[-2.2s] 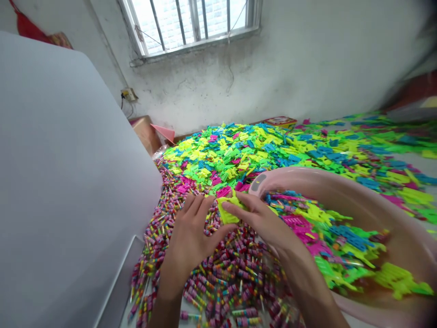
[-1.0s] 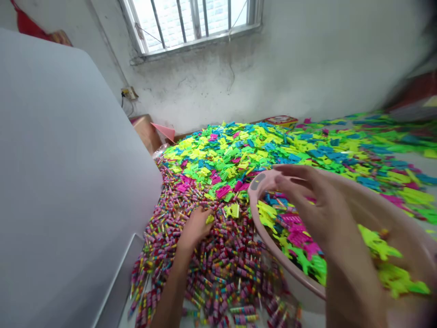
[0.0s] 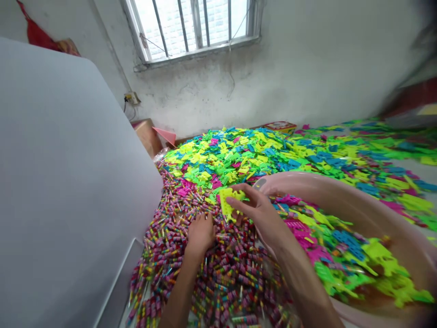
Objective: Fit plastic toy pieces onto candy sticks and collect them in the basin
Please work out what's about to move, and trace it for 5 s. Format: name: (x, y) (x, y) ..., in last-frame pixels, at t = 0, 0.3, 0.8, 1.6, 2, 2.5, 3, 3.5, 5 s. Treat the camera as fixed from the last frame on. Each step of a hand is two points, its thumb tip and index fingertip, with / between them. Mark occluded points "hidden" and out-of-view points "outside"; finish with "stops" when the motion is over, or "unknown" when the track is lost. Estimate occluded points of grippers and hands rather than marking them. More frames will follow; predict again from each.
yellow plastic toy piece: (229, 202) (229, 200) (230, 201) (226, 214) (222, 214) (224, 211) (230, 215) (230, 210) (296, 189)
striped candy stick: hidden hidden (193, 198) (204, 205) (200, 210) (202, 210) (209, 212) (215, 203) (270, 190)
left hand: (214, 225)/(213, 222) (212, 223)/(211, 218) (202, 200)/(199, 199) (210, 206)/(210, 200) (207, 210)/(205, 208) (208, 214)/(211, 207) (210, 218)/(212, 212) (228, 218)/(218, 201) (232, 219)/(230, 202)
right hand: (227, 197)/(227, 191) (230, 194)/(227, 191) (228, 198)/(229, 190) (221, 207)/(224, 218) (215, 213)/(221, 220) (219, 212)/(224, 219) (224, 215)/(230, 222) (221, 201)/(230, 212) (286, 180)/(286, 191)

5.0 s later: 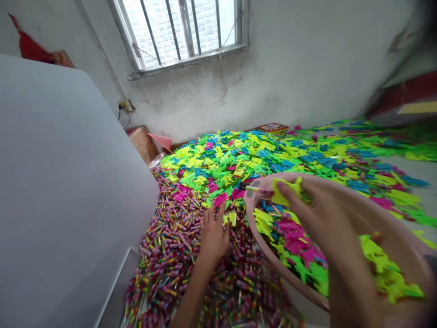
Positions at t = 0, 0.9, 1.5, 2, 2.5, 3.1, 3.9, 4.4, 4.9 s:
yellow plastic toy piece: (229, 219) (211, 200) (220, 210) (207, 239) (215, 232) (219, 216) (221, 212) (222, 207) (224, 208)
left hand: (228, 223)/(226, 206) (211, 209)/(210, 210) (218, 216)/(215, 217) (168, 213)/(171, 213) (184, 208)/(188, 200) (190, 201)/(199, 213) (211, 210)/(210, 208) (213, 211)/(213, 217) (212, 210)/(212, 206)
right hand: (275, 182)/(277, 193) (216, 206)/(215, 198) (212, 206)/(213, 205) (194, 236)/(198, 237) (201, 231)/(200, 223) (214, 200)/(213, 201) (213, 202)/(212, 203) (216, 200)/(214, 201) (214, 204)/(215, 202)

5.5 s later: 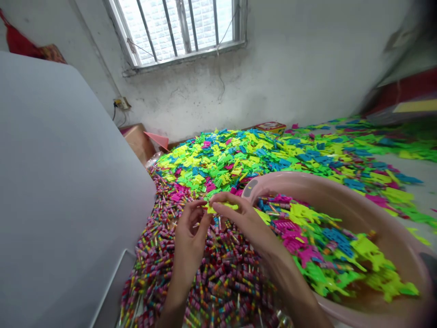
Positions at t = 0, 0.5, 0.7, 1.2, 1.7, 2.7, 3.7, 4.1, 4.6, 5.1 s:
yellow plastic toy piece: (220, 209) (223, 207) (225, 208) (221, 214) (221, 214) (221, 217) (220, 218) (218, 220) (216, 222) (222, 220)
striped candy stick: (201, 209) (205, 212) (207, 213) (202, 208) (200, 211) (199, 212) (199, 215) (197, 217) (197, 218) (204, 214)
left hand: (211, 211)/(208, 204) (216, 212)/(212, 210) (219, 216)/(214, 212) (204, 209)/(204, 204) (206, 211)/(206, 207) (205, 210)/(203, 207) (205, 213)/(203, 211) (203, 216)/(201, 216) (201, 219)/(201, 220) (213, 227)/(211, 215)
right hand: (212, 204)/(210, 205) (213, 204)/(214, 195) (215, 202)/(216, 197) (209, 211)/(212, 201) (208, 212)/(208, 211) (207, 211)/(210, 213) (206, 214)/(209, 215) (205, 215)/(207, 218) (201, 217)/(206, 218) (207, 211)/(212, 216)

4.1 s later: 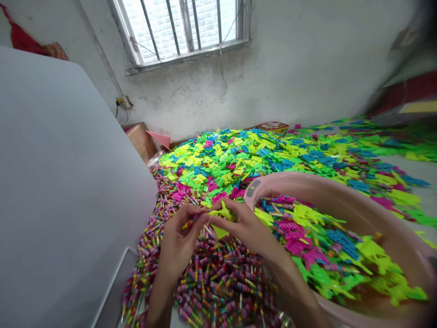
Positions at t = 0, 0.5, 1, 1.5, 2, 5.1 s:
striped candy stick: (200, 217) (201, 217) (207, 213) (211, 210) (209, 210) hidden
left hand: (206, 216)/(204, 216) (204, 219)/(205, 219) (217, 227)/(214, 215) (233, 233)/(214, 205) (227, 228)/(215, 214) unknown
right hand: (208, 215)/(210, 217) (205, 216)/(209, 218) (211, 210)/(215, 215) (213, 206)/(217, 210) (211, 207)/(215, 213) (204, 213)/(203, 214)

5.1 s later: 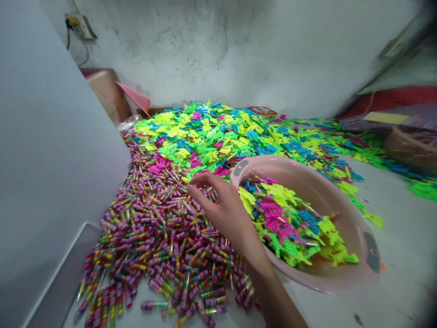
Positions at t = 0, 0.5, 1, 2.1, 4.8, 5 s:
green plastic toy piece: hidden hidden hidden hidden (179, 162) (180, 176)
candy stick with red cap: hidden hidden hidden hidden (135, 224) (132, 196)
right hand: (189, 187)/(188, 188) (187, 188)/(188, 189) (196, 186)/(195, 184) (192, 180)/(191, 179) (176, 156)/(184, 142) (177, 172)/(185, 156)

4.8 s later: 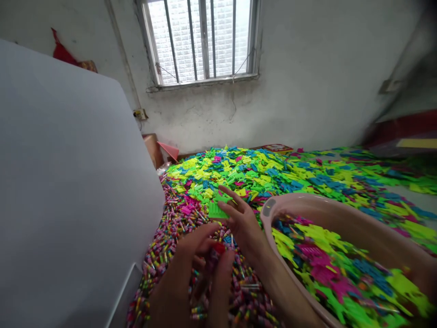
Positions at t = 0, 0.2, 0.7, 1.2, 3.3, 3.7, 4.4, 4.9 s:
green plastic toy piece: (219, 206) (228, 219) (232, 246) (245, 239) hidden (223, 223) (248, 232) (250, 225)
candy stick with red cap: (216, 253) (202, 235) (197, 250) (213, 251) (213, 253) (209, 238) (218, 237) (221, 241)
left hand: (224, 246)/(214, 225) (211, 231)/(209, 225) (215, 231)/(211, 229) (233, 233)/(226, 239) (230, 241)/(230, 240) (225, 230)/(224, 230) (235, 234)/(230, 232) (238, 236)/(235, 237)
right hand: (219, 202)/(220, 189) (229, 217)/(228, 203) (227, 259)/(227, 239) (233, 252)/(235, 234) unknown

